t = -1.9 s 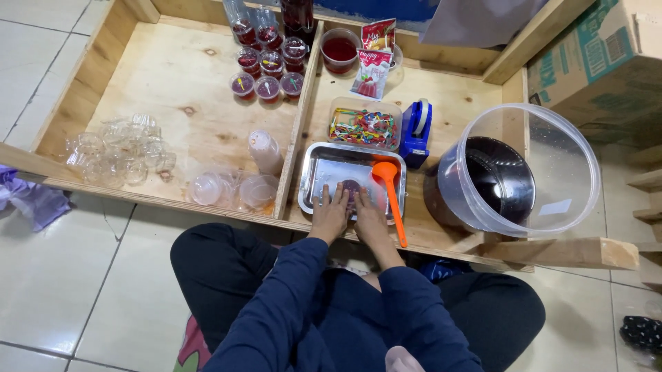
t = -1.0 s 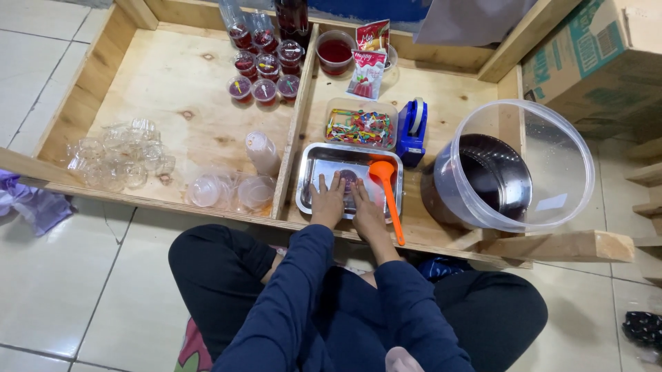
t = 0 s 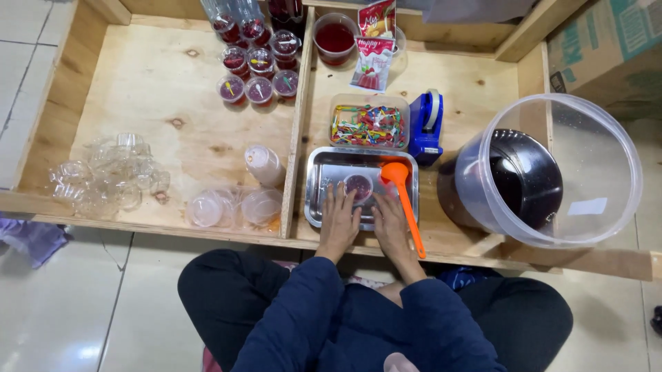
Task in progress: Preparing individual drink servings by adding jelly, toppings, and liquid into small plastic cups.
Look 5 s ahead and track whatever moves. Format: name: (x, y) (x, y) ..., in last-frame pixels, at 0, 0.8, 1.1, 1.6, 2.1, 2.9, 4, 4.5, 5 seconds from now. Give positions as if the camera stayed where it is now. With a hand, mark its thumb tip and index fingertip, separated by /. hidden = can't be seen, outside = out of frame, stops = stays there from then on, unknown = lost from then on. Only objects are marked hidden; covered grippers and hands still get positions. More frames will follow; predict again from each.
left hand: (360, 211)/(354, 190) (358, 165)/(354, 142) (356, 167)/(353, 145) (348, 198)/(348, 183) (358, 193)/(354, 192) (356, 195)/(357, 195) (368, 199)/(364, 196) (363, 203)/(359, 201) (363, 203)/(362, 202)
right hand: (373, 210)/(371, 195) (362, 143)/(365, 135) (367, 141)/(369, 137) (359, 183)/(361, 182) (361, 189)/(362, 190) (382, 183)/(381, 183) (361, 197)/(368, 182) (380, 195)/(378, 187) (360, 192)/(363, 189)

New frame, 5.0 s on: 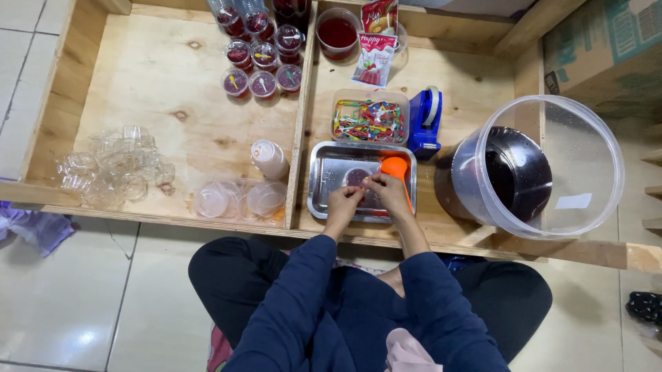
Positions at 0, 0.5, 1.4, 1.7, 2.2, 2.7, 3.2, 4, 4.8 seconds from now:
left hand: (366, 193)/(364, 192) (354, 192)/(351, 191) (349, 188)/(353, 183) (346, 185)/(354, 185) (337, 186)/(349, 189) (344, 186)/(349, 189) stops
right hand: (362, 182)/(365, 180) (359, 176)/(360, 175) (369, 185)/(368, 170) (362, 184)/(361, 178) (355, 182)/(354, 182) (359, 183)/(356, 181) (357, 192)/(355, 181) (365, 180)/(374, 169) (372, 178)/(373, 179)

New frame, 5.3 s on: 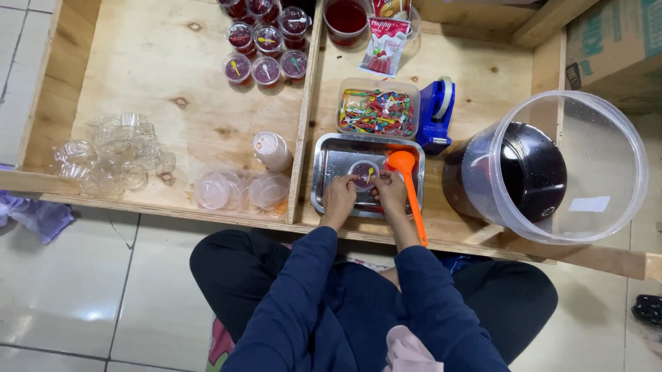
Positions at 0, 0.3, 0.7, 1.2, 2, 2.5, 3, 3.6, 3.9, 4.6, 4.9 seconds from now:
lidded plastic cup of red jelly: (363, 176) (364, 176) (365, 176) (363, 176) (365, 168) (364, 170) (366, 162) (332, 112) (292, 83) (271, 85) (278, 91)
tiny yellow plastic spoon: (369, 174) (371, 173) (370, 173) (370, 170) (370, 166) (370, 168) (372, 160) (340, 107) (302, 78) (278, 81) (285, 87)
left hand: (350, 185)/(357, 181) (351, 184)/(357, 181) (351, 176)/(355, 164) (357, 167)/(354, 154) (358, 171)/(351, 165) (356, 172)/(353, 163) (362, 166)/(355, 156) (320, 115)/(315, 104) (285, 89)/(280, 77) (262, 89)/(257, 80) (269, 94)/(266, 84)
right hand: (372, 176)/(379, 173) (384, 172)/(383, 173) (375, 178)/(377, 176) (363, 164)/(364, 158) (376, 167)/(381, 158) (377, 174)/(380, 164) (382, 166)/(384, 154) (351, 118)/(352, 106) (316, 102)/(310, 82) (299, 107)/(277, 89) (299, 102)/(285, 91)

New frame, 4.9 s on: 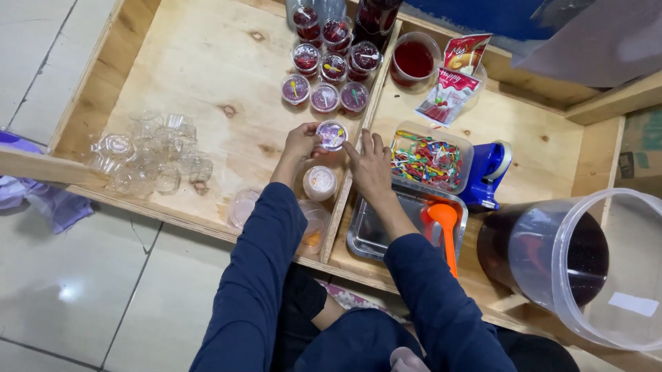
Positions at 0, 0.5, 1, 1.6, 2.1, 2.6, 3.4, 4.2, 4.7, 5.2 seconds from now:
lidded plastic cup of red jelly: (331, 136) (338, 132) (341, 131) stops
empty clear plastic cup: (320, 181) (320, 181) (320, 181) (320, 181) (320, 181) (322, 188) (330, 188) (453, 260) (574, 283) (588, 260)
left hand: (321, 137)/(319, 125) (327, 135)/(325, 124) (329, 133)/(327, 121) (310, 149)/(308, 138) (276, 226)/(274, 214) (309, 231)/(299, 211) (315, 231)/(302, 206) (448, 303)/(434, 238) (585, 323)/(593, 270) (608, 304)/(632, 260)
right hand: (356, 159)/(344, 144) (357, 148)/(351, 140) (359, 148)/(353, 139) (358, 170)/(352, 151) (342, 230)/(339, 218) (311, 210)/(325, 172) (317, 210)/(333, 169) (465, 304)/(514, 267) (600, 334)/outside (511, 318)/(524, 307)

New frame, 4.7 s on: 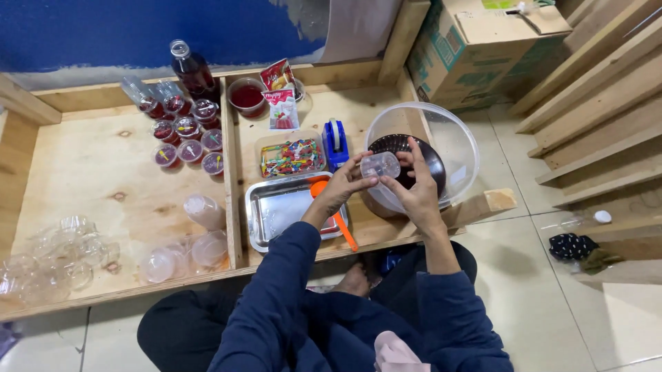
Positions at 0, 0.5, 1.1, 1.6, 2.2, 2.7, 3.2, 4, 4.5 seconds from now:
empty clear plastic cup: (380, 167) (393, 151) (392, 151) (390, 148) (391, 150) (389, 151) stops
orange plastic ladle: (338, 219) (338, 219) (332, 211) (346, 221) (465, 187) (397, 186) (403, 188) (412, 192) (405, 165)
left hand: (379, 183)/(371, 149) (400, 167)/(392, 131) (402, 170)/(390, 129) (403, 165)/(383, 130) (401, 167)/(385, 132) (401, 170)/(384, 130) (398, 172)/(383, 131) stops
right hand: (379, 181)/(411, 138) (362, 216)/(364, 204) (340, 235)/(339, 219) (363, 245)/(362, 230) (502, 221)/(502, 206) (402, 186)/(402, 184) (410, 156)/(409, 156) (423, 184)/(421, 183) (416, 167)/(414, 164)

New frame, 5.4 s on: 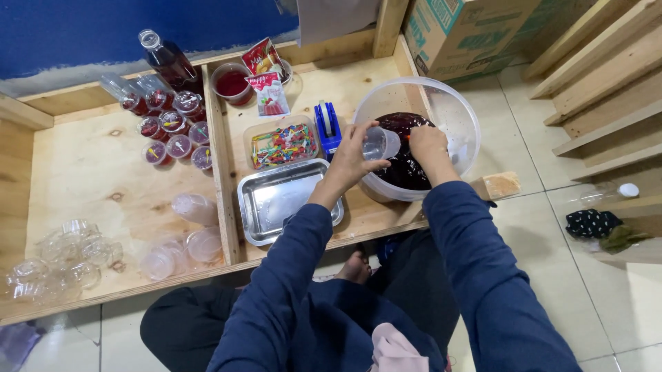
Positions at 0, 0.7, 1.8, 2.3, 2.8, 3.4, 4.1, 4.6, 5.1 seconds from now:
orange plastic ladle: (408, 137) (392, 163) (397, 162) (406, 162) (415, 162) (399, 168) (415, 136) (401, 167) hidden
right hand: (422, 138)/(419, 141) (400, 155)/(402, 158) (410, 152)/(409, 156) (409, 145)/(409, 152) (430, 154)/(430, 157) (408, 166)/(401, 163) (430, 139)/(429, 141) (414, 165)/(411, 164) (429, 138)/(429, 145)

